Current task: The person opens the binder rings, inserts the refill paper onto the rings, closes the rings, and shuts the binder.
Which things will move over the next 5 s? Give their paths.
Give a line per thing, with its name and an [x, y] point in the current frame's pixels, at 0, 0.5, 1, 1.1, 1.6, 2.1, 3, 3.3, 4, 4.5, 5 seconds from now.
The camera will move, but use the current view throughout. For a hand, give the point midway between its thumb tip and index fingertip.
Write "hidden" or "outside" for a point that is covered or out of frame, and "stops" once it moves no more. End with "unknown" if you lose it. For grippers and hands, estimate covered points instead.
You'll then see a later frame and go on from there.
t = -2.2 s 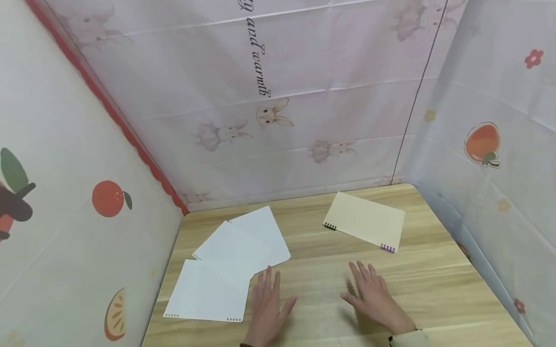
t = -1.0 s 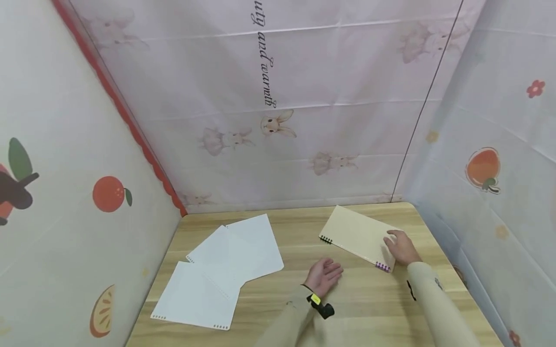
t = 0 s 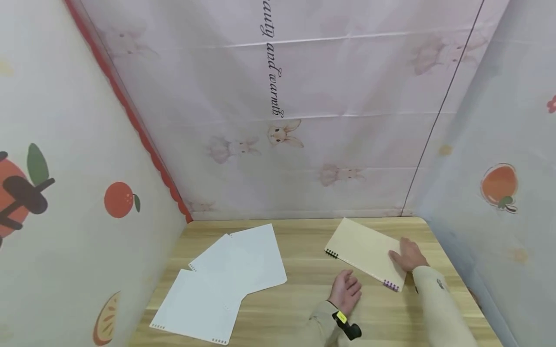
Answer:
tan ring binder notebook: [367, 253] [364, 252] [354, 259] [352, 260] [343, 271] [332, 286] [335, 295] [335, 295] [336, 298] [338, 298] [345, 303]
left hand: [347, 272] [348, 269] [336, 265] [333, 266] [320, 273] [311, 288] [305, 297] [311, 309] [315, 323] [314, 324] [321, 331]
right hand: [391, 244] [390, 250] [384, 264] [382, 267] [368, 287] [357, 307] [368, 312] [368, 309] [361, 314] [362, 319] [369, 312]

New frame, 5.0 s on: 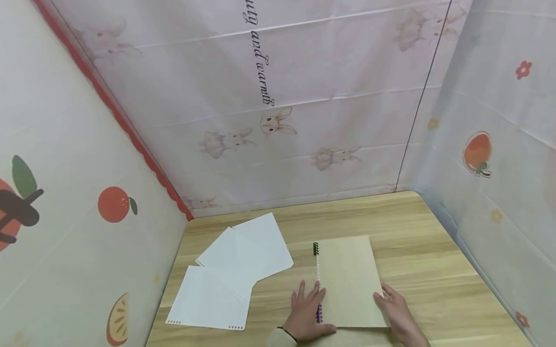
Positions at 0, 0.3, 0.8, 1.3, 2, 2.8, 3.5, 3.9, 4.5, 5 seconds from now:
tan ring binder notebook: [348, 280] [356, 285] [340, 288] [327, 288] [326, 292] [327, 292] [328, 296] stops
left hand: [327, 309] [330, 308] [316, 276] [291, 271] [268, 294] [313, 297] [319, 310] [312, 283] [314, 255] [315, 256]
right hand: [371, 286] [377, 290] [342, 275] [316, 302] [351, 311] [337, 298] unknown

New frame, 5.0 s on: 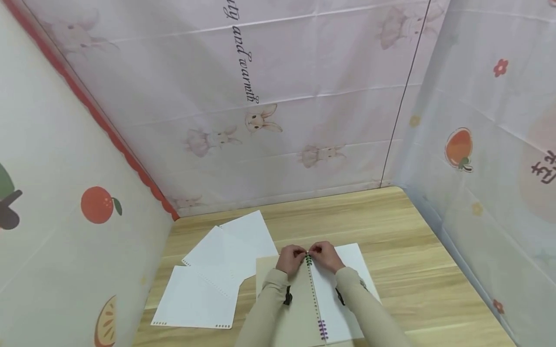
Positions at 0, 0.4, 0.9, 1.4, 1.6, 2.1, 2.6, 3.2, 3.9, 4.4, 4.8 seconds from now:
left hand: [302, 253] [301, 253] [301, 253] [301, 254] [300, 254] [299, 265] [303, 269] [304, 267] [304, 266] [299, 271] [305, 292]
right hand: [305, 253] [307, 254] [307, 254] [308, 255] [307, 255] [310, 261] [310, 267] [310, 267] [309, 267] [316, 267] [324, 277]

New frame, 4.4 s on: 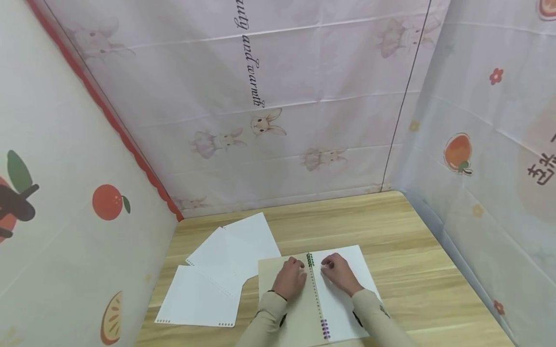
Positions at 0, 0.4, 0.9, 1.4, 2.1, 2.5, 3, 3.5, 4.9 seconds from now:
tan ring binder notebook: [317, 294] [317, 293] [315, 283] [314, 277] stops
left hand: [301, 270] [306, 289] [305, 283] [304, 279] [312, 292] [314, 300] stops
right hand: [317, 267] [325, 276] [323, 266] [322, 262] [318, 293] [318, 300] stops

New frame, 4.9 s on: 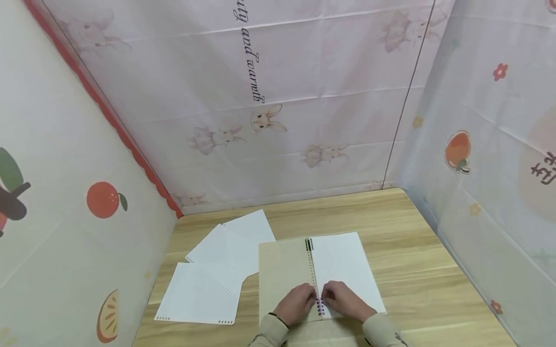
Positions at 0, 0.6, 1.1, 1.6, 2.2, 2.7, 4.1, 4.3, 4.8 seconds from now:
left hand: [312, 299] [314, 315] [315, 314] [316, 314] [309, 305] [305, 297] unknown
right hand: [320, 300] [322, 314] [320, 313] [322, 313] [323, 304] [331, 291] stops

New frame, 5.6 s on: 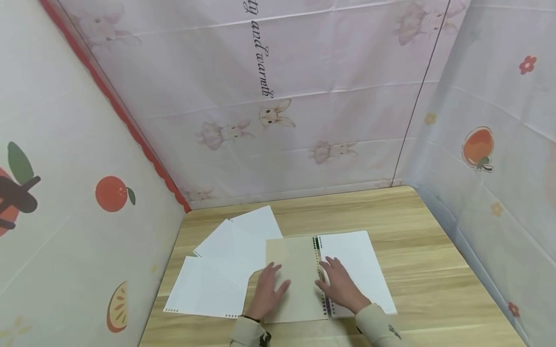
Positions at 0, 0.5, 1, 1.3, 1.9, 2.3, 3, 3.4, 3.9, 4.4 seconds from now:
white punched refill sheet: [260, 236] [260, 236] [260, 236] [258, 239] [254, 244] [250, 243] [247, 238] [237, 228] [250, 227] [287, 238]
left hand: [281, 272] [241, 255] [237, 253] [238, 255] [239, 251] [231, 251] [229, 250] [218, 242] [230, 241] [261, 249]
right hand: [314, 272] [285, 253] [277, 241] [270, 243] [263, 253] [262, 253] [261, 249] [269, 236] [292, 240] [306, 237]

